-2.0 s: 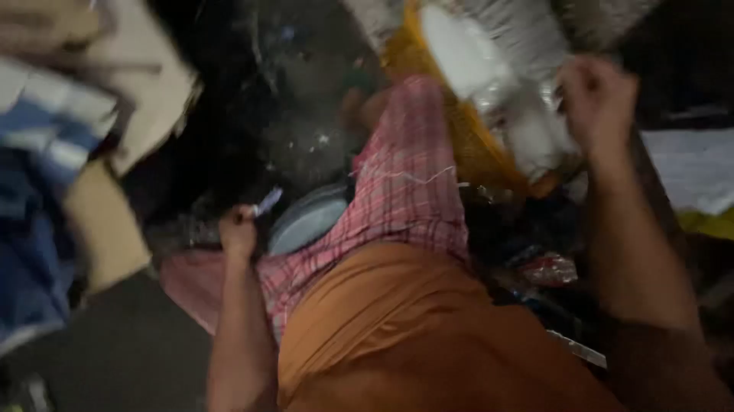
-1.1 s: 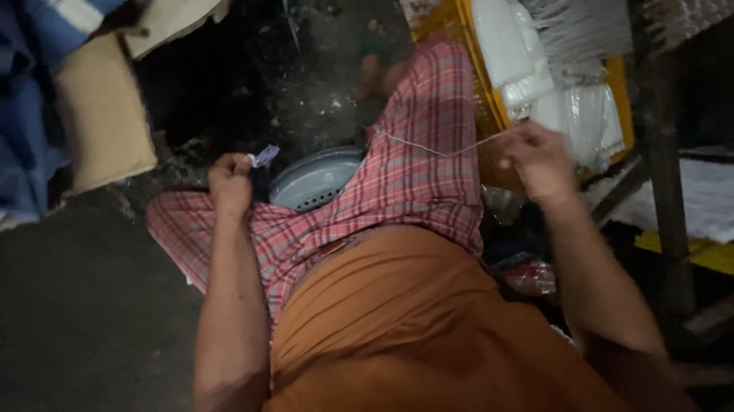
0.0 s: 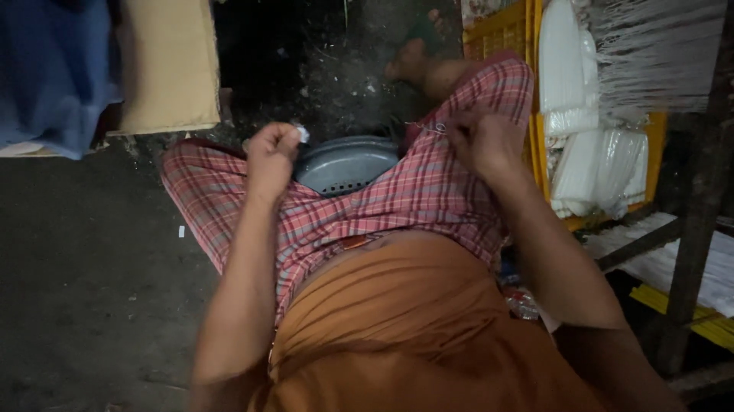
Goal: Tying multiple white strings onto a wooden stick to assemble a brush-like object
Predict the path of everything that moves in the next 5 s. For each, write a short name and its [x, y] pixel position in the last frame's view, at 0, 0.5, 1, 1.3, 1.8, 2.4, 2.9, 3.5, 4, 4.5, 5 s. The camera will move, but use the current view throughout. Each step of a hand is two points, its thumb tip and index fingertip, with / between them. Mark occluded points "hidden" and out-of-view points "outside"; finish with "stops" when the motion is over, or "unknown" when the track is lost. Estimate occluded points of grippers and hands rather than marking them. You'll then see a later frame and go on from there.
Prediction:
dark wooden stick: hidden hidden hidden hidden hidden hidden hidden outside outside outside [348, 161]
small white string bundle: [302, 134] [340, 134] [341, 143] [342, 141] [339, 144] [339, 139] [332, 151] [294, 206] [259, 227] [166, 216] [37, 240]
single white string: [437, 127] [438, 130] [441, 130] [439, 129] [352, 150] hidden hidden hidden hidden hidden hidden
left hand: [296, 134]/[300, 134] [326, 134]/[329, 137] [337, 137]/[338, 139] [336, 139]/[337, 140] [325, 136]/[329, 138] [336, 149]/[333, 133] [334, 156]/[334, 149] [295, 202]/[289, 213] [262, 219]/[256, 233] [159, 218]/[166, 232] [24, 245]/[34, 243]
right hand: [450, 132]/[449, 120] [446, 132]/[458, 134] [456, 135]/[458, 138] [447, 124]/[444, 116] [358, 149]/[359, 146] [352, 136]/[353, 138] [341, 150]/[346, 154] outside outside [414, 128]/[396, 87] [462, 188]/[448, 167]

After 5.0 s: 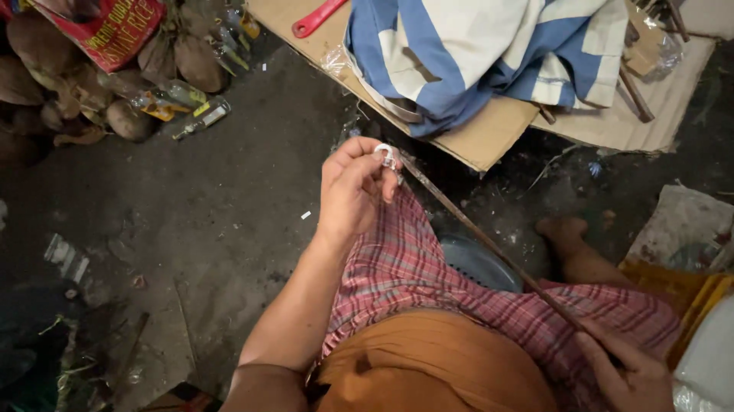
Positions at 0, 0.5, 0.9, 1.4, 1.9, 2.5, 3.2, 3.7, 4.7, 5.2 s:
dark wooden stick: [505, 257] [506, 256] [505, 261] [485, 261] [476, 205] outside outside outside [655, 256] [631, 252]
stick full of white strings: outside outside outside outside outside outside outside outside [446, 252] [434, 229]
small white string bundle: [388, 156] [395, 162] [400, 160] [428, 175] [504, 230] [665, 349] outside outside [651, 380] [640, 359]
left hand: [383, 153]/[384, 156] [391, 169]/[392, 168] [400, 168]/[400, 165] [408, 166]/[426, 150] [502, 228]/[511, 224] [535, 290]/[529, 294] [510, 270]/[505, 269] [511, 268]/[501, 268] [534, 234]/[537, 209] [389, 113]/[398, 141]
right hand: [583, 345]/[581, 320] [589, 331]/[587, 317] [592, 365]/[580, 333] [554, 341]/[545, 330] [539, 311]/[528, 306] outside outside outside outside/[656, 400] outside/[647, 383]

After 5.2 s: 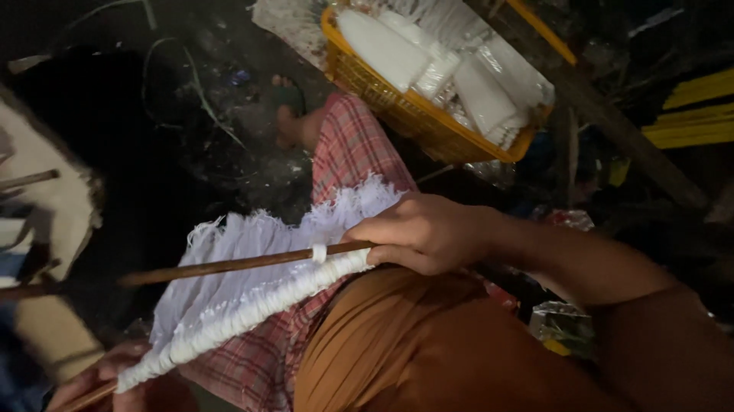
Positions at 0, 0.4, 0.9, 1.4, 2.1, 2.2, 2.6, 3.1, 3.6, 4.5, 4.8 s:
dark wooden stick: [183, 272] [167, 289] [270, 113] [202, 105] [206, 102] [208, 100] [204, 127] [200, 109] [278, 245] [285, 235] [217, 247]
stick full of white strings: [252, 292] [248, 308] [288, 279] [265, 294] [274, 292] [276, 289] [273, 303] [283, 319] [349, 253] [346, 246] [318, 253]
small white string bundle: [319, 253] [301, 260] [377, 180] [347, 186] [350, 183] [352, 181] [347, 199] [364, 189] [388, 209] [386, 203] [350, 211]
second white string bundle: hidden hidden [130, 351] [104, 388] [112, 396] [117, 390] outside outside outside outside [155, 352]
right hand: [371, 259]/[346, 244] [362, 261]/[333, 244] [405, 221]/[387, 197] [381, 222]/[360, 202] [385, 219]/[363, 199] [387, 217]/[363, 196] [376, 232]/[357, 214] [397, 225]/[374, 208] [416, 210]/[391, 201] [414, 207]/[393, 199] [380, 214]/[383, 212]

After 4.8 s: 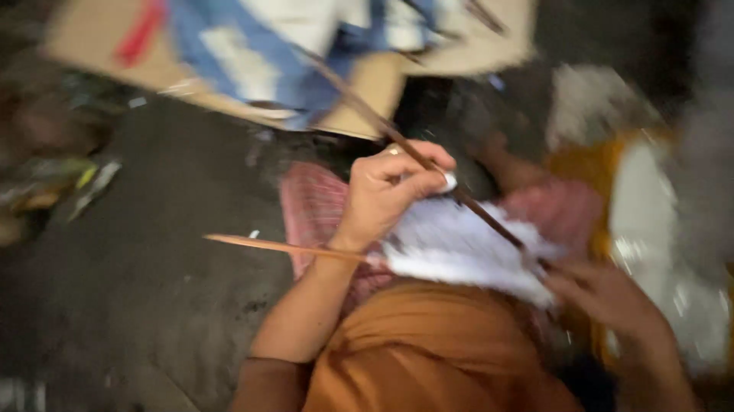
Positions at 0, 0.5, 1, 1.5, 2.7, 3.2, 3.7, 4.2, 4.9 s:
dark wooden stick: [427, 164] [418, 132] hidden hidden outside outside [564, 124] [512, 156] [448, 167]
stick full of white strings: [459, 246] [477, 266] outside outside outside hidden hidden hidden hidden
small white string bundle: [530, 256] [585, 251] outside outside outside outside [517, 143] [493, 172] [470, 173]
second white string bundle: [446, 181] [556, 251] hidden hidden hidden hidden hidden hidden hidden
left hand: [443, 182]/[438, 190] [541, 262]/[557, 236] [484, 216]/[481, 219] [468, 204]/[466, 203] [475, 209]/[476, 206] [687, 293]/[684, 281] [396, 195]/[394, 183] [453, 177]/[438, 172] [466, 177]/[436, 184]
right hand: [552, 285]/[547, 285] [581, 279]/[566, 264] outside outside outside [724, 292]/[710, 286] [611, 143]/[606, 134] [703, 124]/[699, 133] [472, 168]/[466, 147]

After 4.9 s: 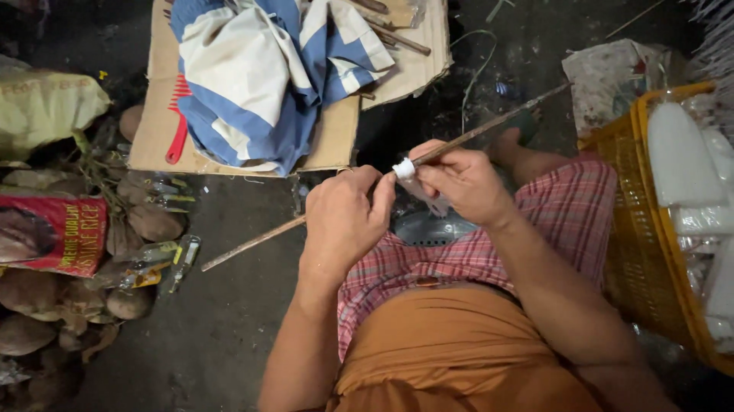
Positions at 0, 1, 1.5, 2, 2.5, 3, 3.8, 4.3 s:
dark wooden stick: [390, 175] [392, 174] [391, 174] [386, 176] [386, 176] [384, 176] [376, 181] [384, 186]
small white string bundle: [411, 175] [393, 181] [403, 184] [401, 181] [404, 184] [407, 181] [410, 180] [415, 184]
right hand: [419, 171]/[408, 154] [422, 170]/[418, 167] [424, 163]/[422, 168] [426, 164]/[424, 167] [424, 166]/[423, 164] [434, 163]/[430, 160] [469, 132]/[463, 142] [487, 160]/[475, 170]

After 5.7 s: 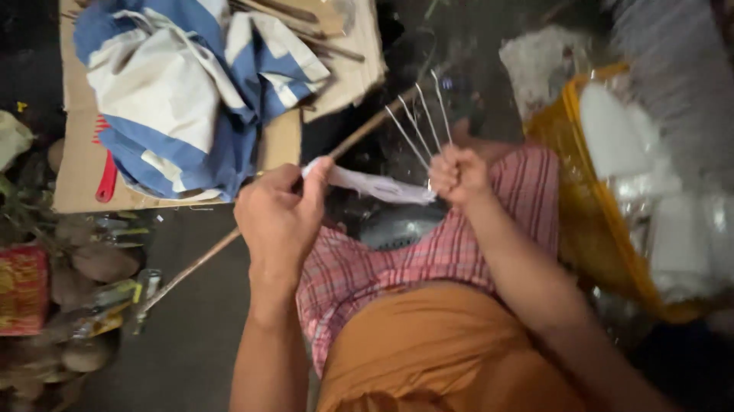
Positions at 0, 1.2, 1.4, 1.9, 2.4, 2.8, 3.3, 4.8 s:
dark wooden stick: [300, 183] [373, 154] [374, 153] [376, 158] [377, 159] [376, 158] [377, 158] [373, 165]
small white string bundle: [356, 181] [343, 193] [346, 195] [355, 190] [353, 196] stops
left hand: [325, 165]/[306, 189] [329, 185]/[315, 208] [333, 186]/[320, 213] [337, 189]/[321, 214] [333, 191]/[322, 216] [340, 189]/[319, 217] stops
right hand: [457, 157]/[456, 168] [383, 140]/[380, 143] [351, 189]/[349, 174] [375, 167]/[372, 167] [361, 192]/[362, 185] [364, 188]/[362, 186] [362, 187]/[361, 185] [404, 149]/[400, 151]

